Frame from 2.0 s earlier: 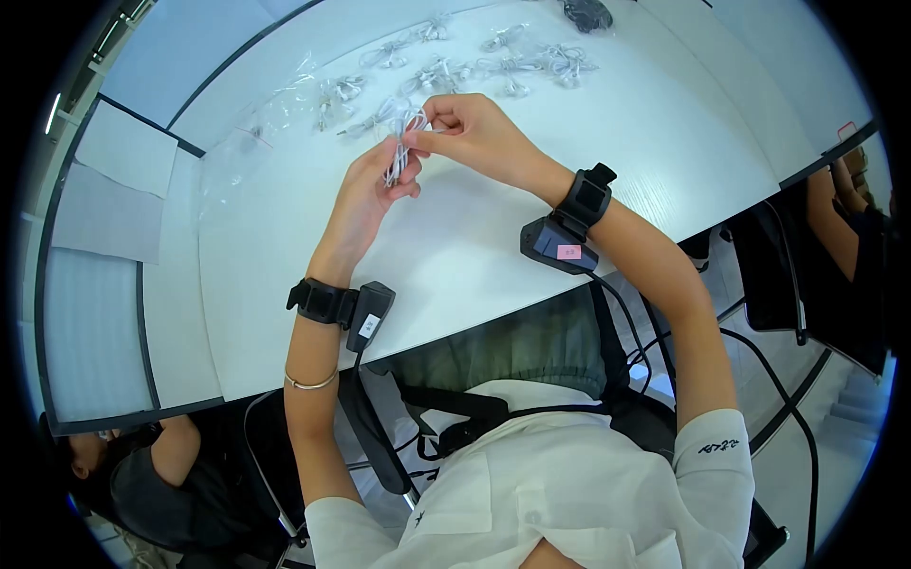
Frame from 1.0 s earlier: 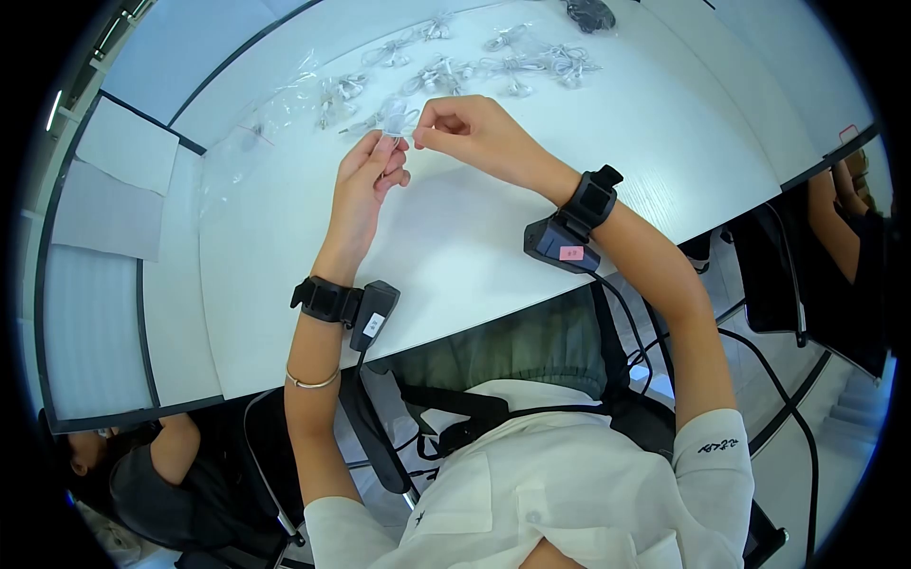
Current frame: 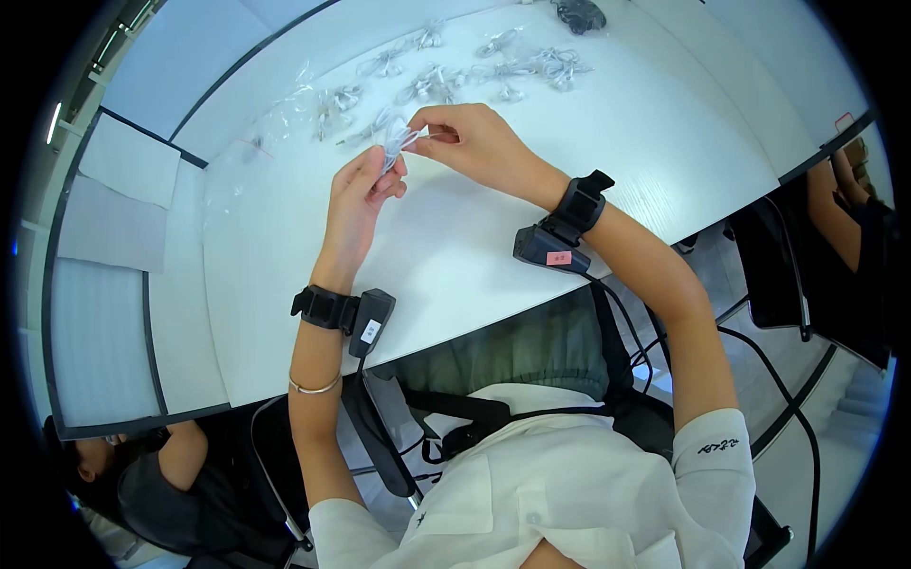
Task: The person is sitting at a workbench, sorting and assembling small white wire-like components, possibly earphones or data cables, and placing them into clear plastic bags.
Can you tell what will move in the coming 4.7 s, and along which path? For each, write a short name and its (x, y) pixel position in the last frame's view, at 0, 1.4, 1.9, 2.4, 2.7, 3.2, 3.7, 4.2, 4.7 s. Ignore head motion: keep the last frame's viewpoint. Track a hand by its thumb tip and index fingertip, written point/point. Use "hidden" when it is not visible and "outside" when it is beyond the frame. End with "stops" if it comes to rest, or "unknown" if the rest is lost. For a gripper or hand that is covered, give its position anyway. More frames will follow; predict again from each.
white earphone cable: (396, 144) (390, 146) (392, 151) (389, 156) (390, 163) (393, 157) (396, 154) (392, 141) (372, 142)
left hand: (373, 144)/(399, 164) (367, 140)/(387, 172) (378, 147)/(402, 176) (373, 153)/(397, 187) (376, 150)/(410, 163) (381, 147)/(408, 164) (394, 152)/(409, 158) (391, 145)/(408, 165) (363, 142)/(385, 159)
right hand: (412, 145)/(417, 139) (404, 157)/(406, 161) (409, 153)/(416, 145) (402, 162)/(407, 155) (402, 157)/(405, 153) (406, 151)/(411, 148) (407, 144)/(408, 147) stops

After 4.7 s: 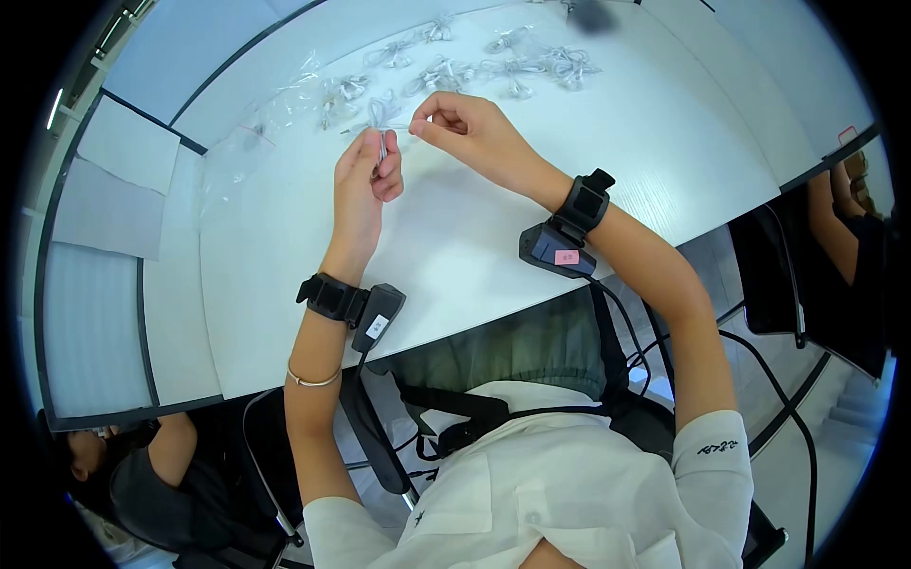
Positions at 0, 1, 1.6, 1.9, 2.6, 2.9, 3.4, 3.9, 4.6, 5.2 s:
white earphone cable: (382, 131) (395, 136) (400, 129) (410, 134) (439, 174) (408, 144) (366, 148) (344, 148) (391, 141) (397, 136)
left hand: (372, 130)/(393, 149) (378, 131)/(392, 170) (389, 134)/(404, 165) (400, 143)/(406, 165) (444, 185)/(421, 201) (408, 153)/(395, 176) (369, 152)/(357, 171) (363, 147)/(344, 147) (398, 143)/(394, 139) (380, 148)/(380, 133)
right hand: (418, 130)/(422, 134) (418, 133)/(420, 128) (431, 121)/(438, 121) (436, 108)/(444, 109) (449, 90)/(455, 95) (466, 71)/(478, 91) (462, 71)/(485, 99) (560, 16)/(550, 48) (528, 37)/(520, 21) (439, 121)/(442, 116)

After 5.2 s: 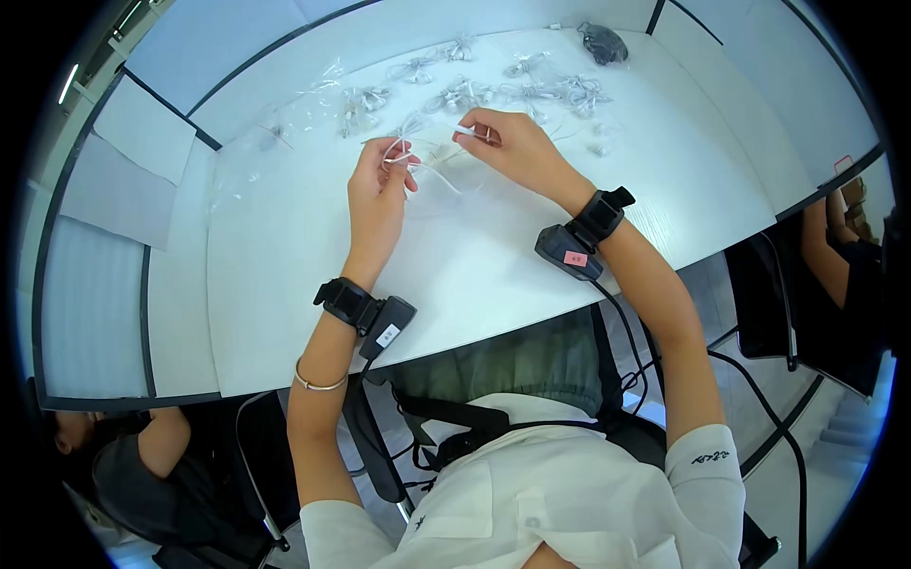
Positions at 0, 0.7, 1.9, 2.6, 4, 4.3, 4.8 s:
white earphone cable: (421, 151) (459, 150) (423, 137) (435, 150) (427, 173) (410, 179) (432, 172)
left hand: (404, 160)/(404, 146) (444, 203)/(447, 179) (390, 142)/(402, 133) (433, 153)/(445, 181) (406, 146)/(417, 175) (382, 144)/(395, 166) (422, 157)/(439, 180)
right hand: (463, 139)/(465, 134) (541, 79)/(527, 91) (456, 130)/(442, 136) (449, 151)/(442, 162) (449, 145)/(441, 151) (437, 190)/(441, 207) (449, 173)/(456, 175)

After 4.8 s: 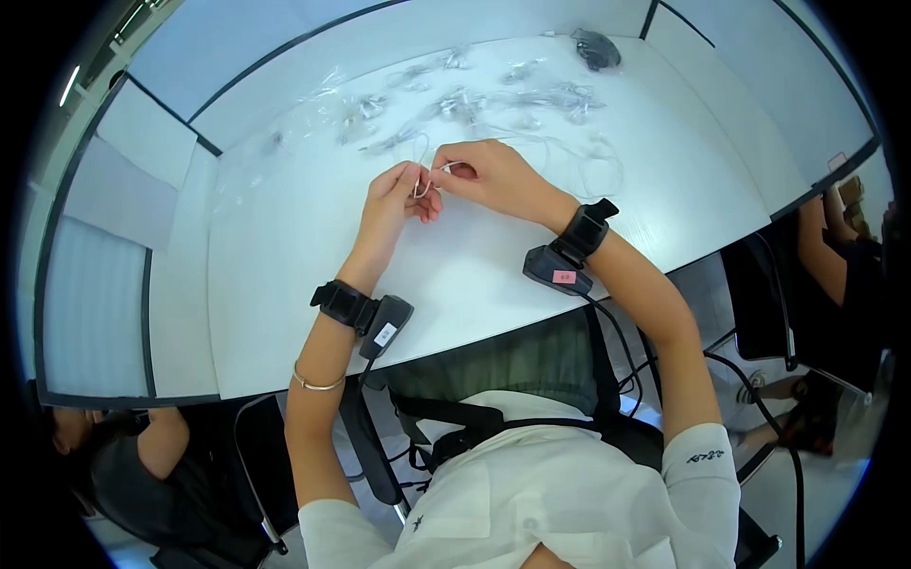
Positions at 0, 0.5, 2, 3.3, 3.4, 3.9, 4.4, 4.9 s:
white earphone cable: (426, 178) (426, 165) (428, 162) (449, 165) (451, 167) (447, 171) (447, 168) (440, 163)
left hand: (416, 163)/(432, 185) (410, 165)/(423, 187) (403, 154)/(409, 183) (440, 174)/(447, 205) (444, 174)/(454, 203) (441, 175)/(441, 202) (440, 175)/(450, 198) (431, 168)/(435, 195)
right hand: (441, 178)/(448, 180) (450, 156)/(453, 156) (441, 161)/(442, 177) (454, 151)/(446, 163) (455, 154)/(452, 167) (445, 146)/(483, 173) (438, 157)/(481, 165) (450, 130)/(479, 162)

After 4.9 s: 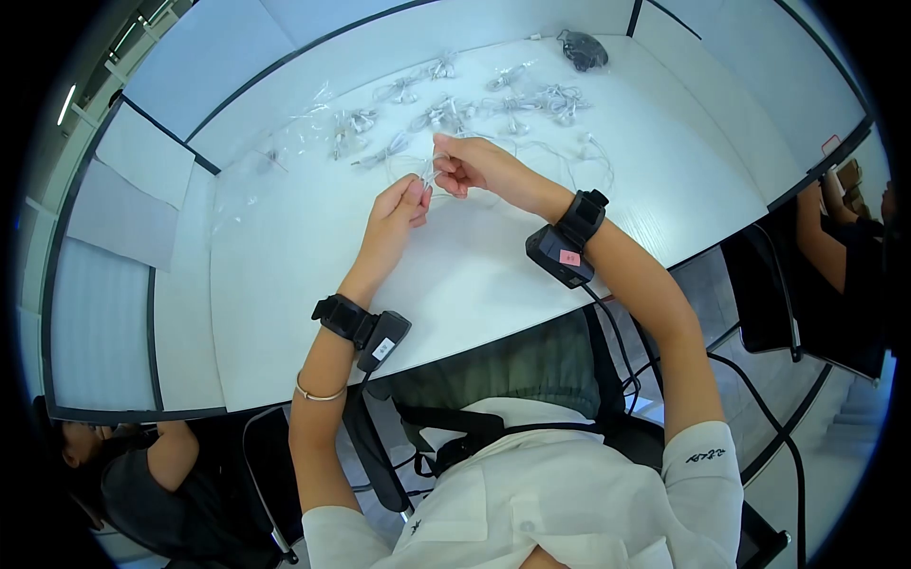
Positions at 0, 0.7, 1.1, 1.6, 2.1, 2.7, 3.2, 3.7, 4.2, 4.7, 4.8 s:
white earphone cable: (428, 174) (429, 179) (434, 175) (397, 185) (404, 197) (420, 184) (429, 172) (414, 167) (425, 173) stops
left hand: (419, 179)/(426, 205) (421, 180)/(430, 206) (428, 180)/(429, 207) (369, 165)/(381, 185) (388, 171)/(403, 190) (414, 182)/(425, 202) (421, 180)/(434, 204) (396, 170)/(415, 188) (409, 175)/(424, 199) (415, 178)/(427, 203) (408, 175)/(420, 199)
right hand: (435, 141)/(466, 170) (432, 158)/(453, 181) (441, 141)/(452, 170) (420, 214)/(418, 210) (422, 212)/(427, 203) (429, 181)/(424, 176) (438, 158)/(433, 155) (444, 158)/(439, 152) (444, 158)/(441, 158) (436, 156)/(435, 157) (439, 154)/(440, 151)

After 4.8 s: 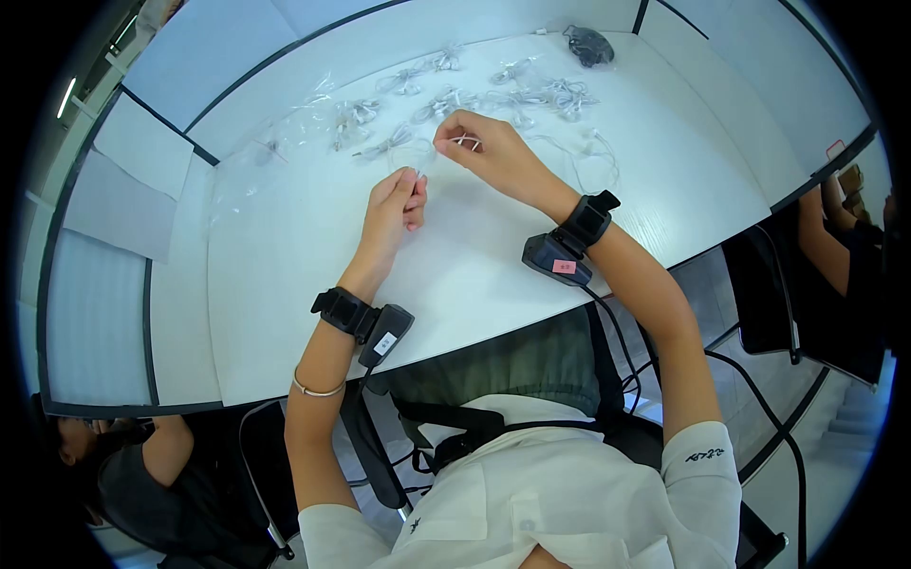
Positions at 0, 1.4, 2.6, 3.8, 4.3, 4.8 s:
white earphone cable: (426, 164) (415, 164) (430, 160) (444, 172) (443, 171) (438, 167)
left hand: (411, 167)/(423, 192) (396, 162)/(413, 185) (421, 168)/(430, 191) (434, 175)/(442, 201) (431, 175)/(442, 201) (427, 170)/(442, 196)
right hand: (443, 146)/(444, 143) (419, 182)/(418, 192) (444, 159)/(433, 143) (439, 153)/(464, 169) (435, 145)/(457, 164) (438, 142)/(437, 161)

